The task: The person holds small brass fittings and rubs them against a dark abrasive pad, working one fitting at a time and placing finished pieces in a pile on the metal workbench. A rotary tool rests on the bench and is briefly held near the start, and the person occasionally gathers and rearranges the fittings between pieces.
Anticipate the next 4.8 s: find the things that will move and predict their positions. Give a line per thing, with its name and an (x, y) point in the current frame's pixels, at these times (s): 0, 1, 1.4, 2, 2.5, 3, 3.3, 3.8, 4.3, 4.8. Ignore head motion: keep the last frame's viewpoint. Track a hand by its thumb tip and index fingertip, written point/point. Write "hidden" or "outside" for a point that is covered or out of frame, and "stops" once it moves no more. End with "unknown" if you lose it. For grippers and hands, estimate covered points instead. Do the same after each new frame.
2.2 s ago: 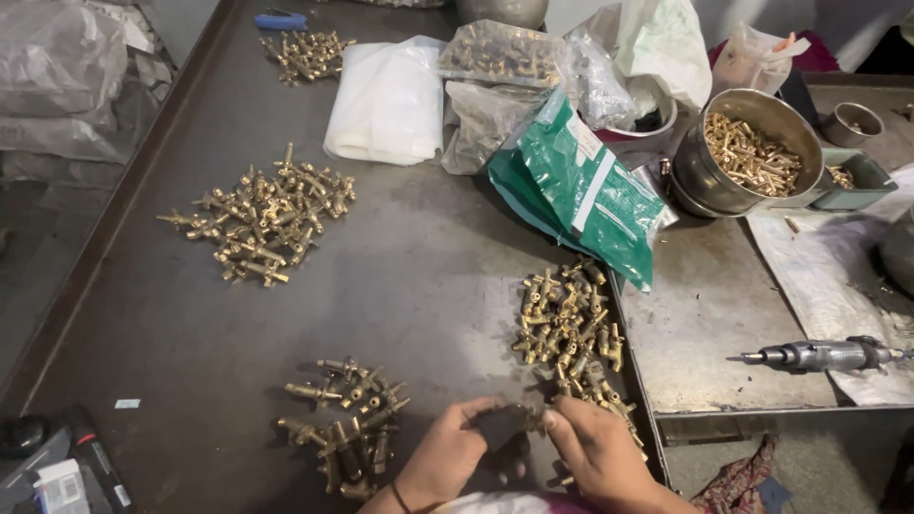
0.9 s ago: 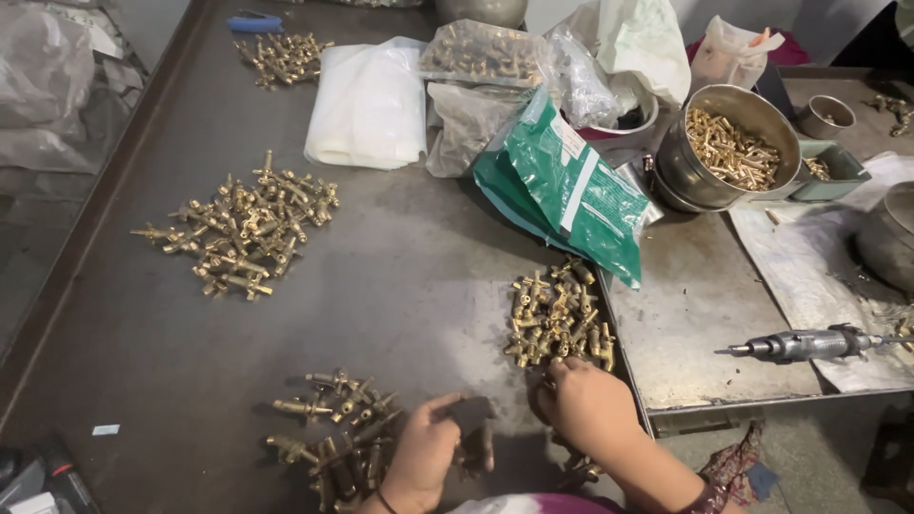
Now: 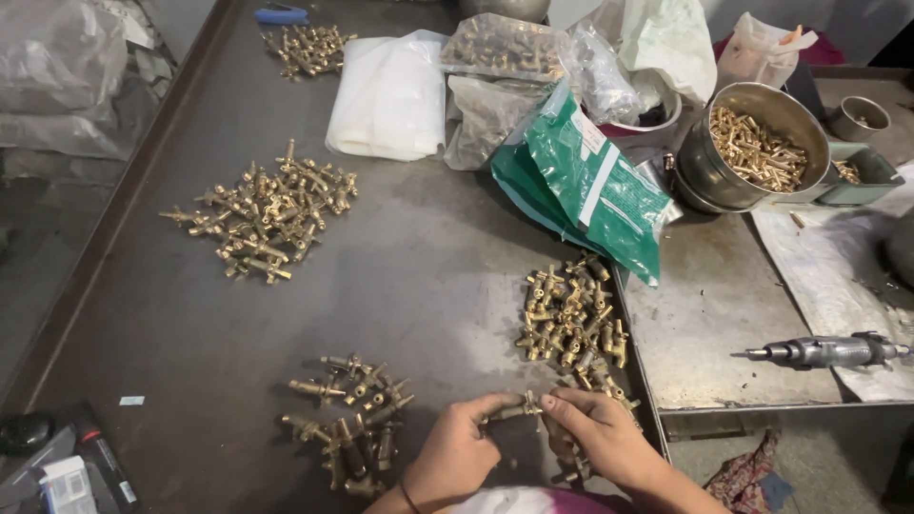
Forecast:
dark abrasive pad: (503, 431) (508, 429) (503, 429) (469, 391) (509, 428) (509, 432) (509, 424) (516, 416) (514, 426) (511, 433)
brass valve fitting: (517, 410) (518, 407) (523, 408) (477, 437) (491, 452) (507, 469) stops
brass valve fitting: hidden hidden hidden (621, 404) (552, 414) (527, 413) (534, 408) (545, 414) (544, 414) (529, 409)
left hand: (499, 442)/(525, 404) (505, 431)/(526, 386) (522, 425)/(527, 395) (476, 391)/(490, 389) (526, 424)/(539, 405) (522, 424)/(533, 408) (519, 426)/(533, 395) (525, 414)/(533, 424) (518, 426)/(530, 415) (526, 428)/(530, 408)
right hand: (549, 402)/(549, 431) (560, 398)/(563, 426) (591, 390)/(580, 404) (617, 418)/(628, 395) (543, 442)/(548, 400) (565, 419)/(562, 387) (568, 406)/(558, 439) (564, 413)/(570, 420) (565, 407)/(576, 421) (568, 400)/(570, 440)

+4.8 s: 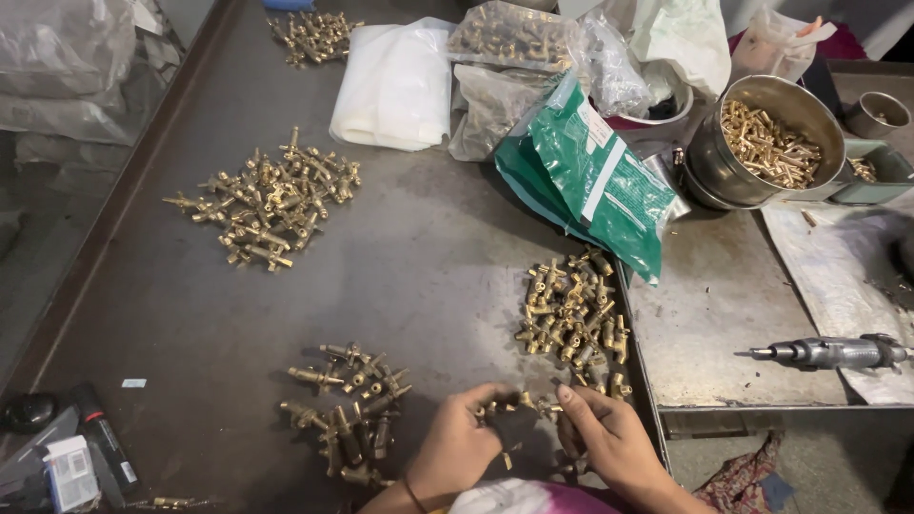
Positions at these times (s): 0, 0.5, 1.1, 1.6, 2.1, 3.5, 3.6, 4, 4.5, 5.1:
dark abrasive pad: (507, 425) (359, 376) (502, 397) (513, 414) (511, 407) (462, 409) (480, 415) (532, 426) (513, 417) (515, 412)
brass valve fitting: (506, 457) (386, 436) hidden hidden hidden hidden hidden hidden hidden hidden
brass valve fitting: (526, 403) (396, 404) hidden hidden hidden hidden hidden hidden hidden hidden
brass valve fitting: hidden (592, 387) (583, 366) (543, 404) (543, 410) (471, 446) (481, 454) hidden hidden hidden
brass valve fitting: hidden hidden hidden hidden hidden (590, 436) (581, 425) (528, 404) (541, 422) (544, 426)
left hand: (522, 421)/(527, 402) (370, 367)/(397, 381) (511, 395)/(525, 374) (519, 419)/(538, 391) (511, 414)/(527, 409) (467, 396)/(488, 422) (483, 415)/(499, 423) (548, 425)/(552, 392) (514, 422)/(533, 419) (512, 416)/(535, 433)
right hand: (565, 395)/(567, 434) (594, 399)/(609, 382) (598, 383)/(596, 373) (563, 402)/(559, 426) (562, 409)/(576, 421) (580, 448)/(596, 418) (577, 441)/(592, 420) (554, 400)/(552, 383) (551, 410)/(557, 426) (558, 425)/(568, 431)

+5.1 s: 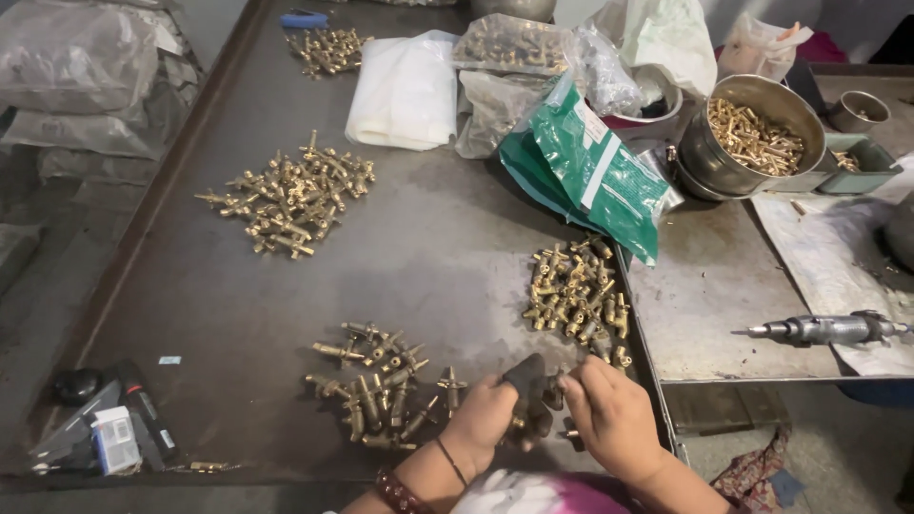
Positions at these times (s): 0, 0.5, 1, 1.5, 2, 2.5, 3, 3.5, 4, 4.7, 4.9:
dark abrasive pad: (526, 377) (541, 398) (511, 372) (557, 395) (553, 387) (546, 373) (557, 388) (466, 345) (407, 341) (516, 393) (525, 399)
brass valve fitting: (553, 385) (551, 379) (519, 407) (531, 413) (545, 418) (538, 410) (514, 401) (487, 390) (451, 393) hidden hidden
brass valve fitting: hidden hidden (620, 375) (597, 368) (578, 373) (581, 381) (566, 371) (498, 357) (450, 354) stops
brass valve fitting: (571, 434) (571, 434) (571, 434) (571, 434) (571, 434) (571, 434) (571, 434) (586, 426) (571, 410) (550, 387) (551, 388)
left hand: (522, 380)/(544, 395) (548, 395)/(553, 380) (514, 371)/(528, 377) (560, 401)/(577, 378) (555, 399)/(573, 373) (542, 374)/(545, 374) (562, 385)/(571, 372) (470, 336)/(500, 345) (413, 327)/(447, 342) (527, 392)/(541, 387) (513, 410)/(553, 372)
right hand: (565, 380)/(575, 385) (586, 369)/(576, 374) (621, 363)/(638, 351) (598, 382)/(608, 356) (590, 378)/(586, 377) (600, 374)/(609, 390) (602, 364)/(595, 397) (579, 442)/(575, 404) (590, 443)/(578, 422) (576, 382)/(575, 380) (579, 376)/(570, 411)

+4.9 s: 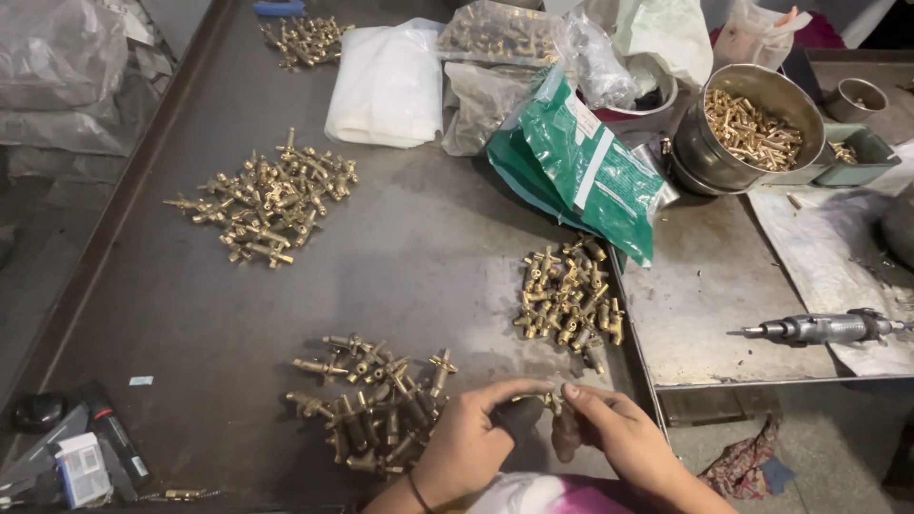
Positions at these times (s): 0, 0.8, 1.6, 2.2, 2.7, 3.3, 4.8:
dark abrasive pad: (517, 417) (506, 401) (519, 417) (531, 435) (538, 443) (524, 439) (500, 403)
brass valve fitting: (544, 400) (537, 384) (539, 393) (541, 406) (546, 413) (618, 420) (664, 357)
brass valve fitting: hidden hidden hidden hidden hidden (586, 352) (531, 387)
left hand: (504, 429)/(545, 389) (511, 403)/(529, 390) (511, 416)/(546, 374) (545, 423)/(541, 378) (549, 439)/(545, 387) (533, 429)/(525, 375) (498, 404)/(522, 402)
right hand: (573, 388)/(563, 425) (562, 404)/(561, 388) (574, 393)/(580, 422) (576, 389)/(572, 417) (574, 394)/(564, 422) (627, 365)/(606, 373) (566, 380)/(561, 386)

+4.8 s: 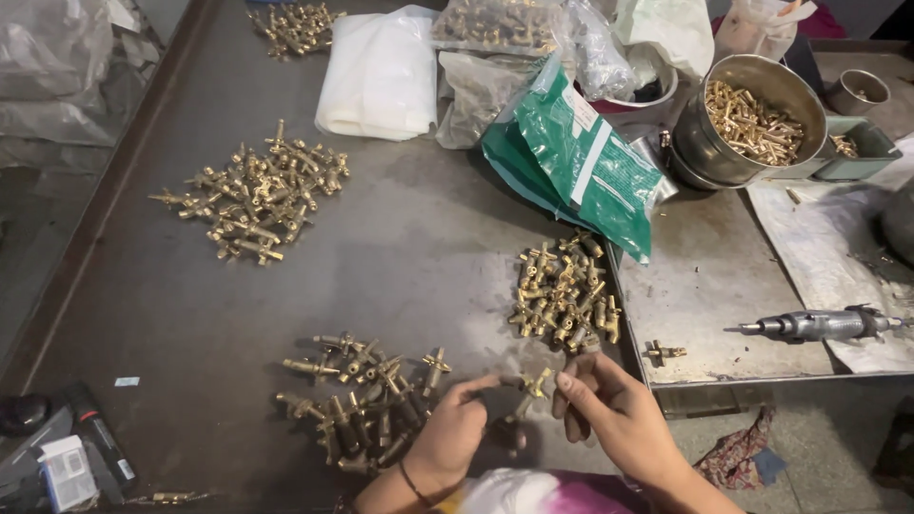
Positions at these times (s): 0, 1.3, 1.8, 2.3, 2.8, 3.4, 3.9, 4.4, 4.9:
dark abrasive pad: (500, 401) (520, 426) (515, 418) (484, 399) (295, 354) (332, 374) (283, 434) (282, 433) (263, 422)
brass valve fitting: (531, 387) (540, 401) (541, 397) (539, 410) (536, 425) (528, 384) stops
left hand: (498, 403)/(522, 400) (526, 430)/(548, 379) (524, 416)/(541, 385) (495, 414)/(511, 370) (295, 368)/(295, 331) (334, 378)/(350, 352) (292, 446)/(278, 406) (301, 441)/(273, 414) (280, 428)/(252, 410)
right hand: (567, 380)/(562, 385) (574, 383)/(588, 422) (576, 400)/(577, 440) (574, 414)/(574, 439) (567, 438)/(562, 436) (555, 432)/(551, 410) (603, 444)/(609, 429) (613, 443)/(620, 432) (645, 456)/(635, 442)

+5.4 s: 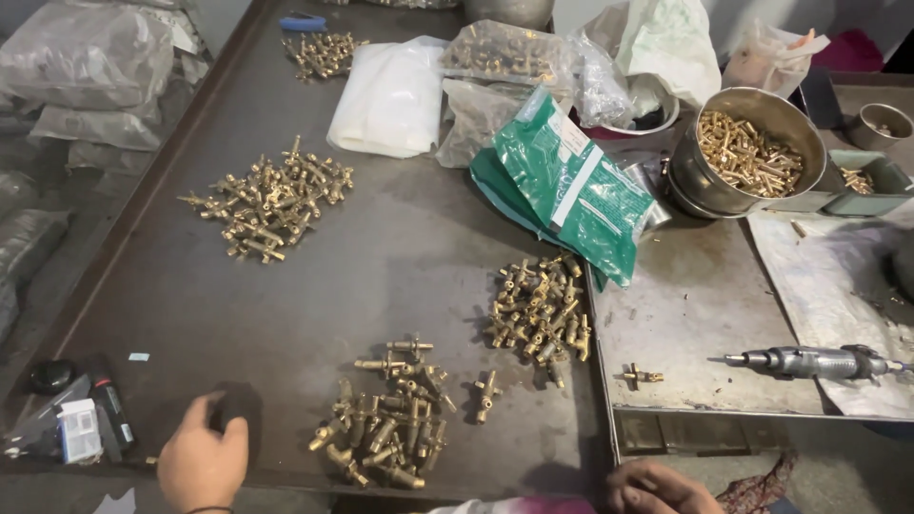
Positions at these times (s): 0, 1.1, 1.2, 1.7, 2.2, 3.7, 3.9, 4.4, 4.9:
dark abrasive pad: (228, 411) (237, 416) (239, 417) (240, 413) (228, 413) (526, 420) (514, 409) (425, 395) (477, 403)
brass valve fitting: hidden hidden hidden (525, 342) (524, 361) (551, 396) (542, 392) (448, 420) hidden
brass valve fitting: hidden hidden hidden hidden hidden hidden hidden (494, 326) (489, 378)
left hand: (234, 417)/(217, 394) (245, 424)/(222, 398) (250, 423)/(227, 399) (247, 423)/(223, 399) (236, 418)/(219, 396) (537, 425)/(548, 399) (538, 410)/(535, 384) (429, 370)/(453, 401) (493, 405)/(487, 364)
right hand: (632, 496)/(620, 476) (637, 470)/(635, 456) (631, 457)/(643, 457) (517, 360)/(516, 328) (543, 365)/(548, 356) (577, 396)/(582, 418) (569, 381)/(560, 404) (493, 314)/(485, 300) (501, 374)/(502, 359)

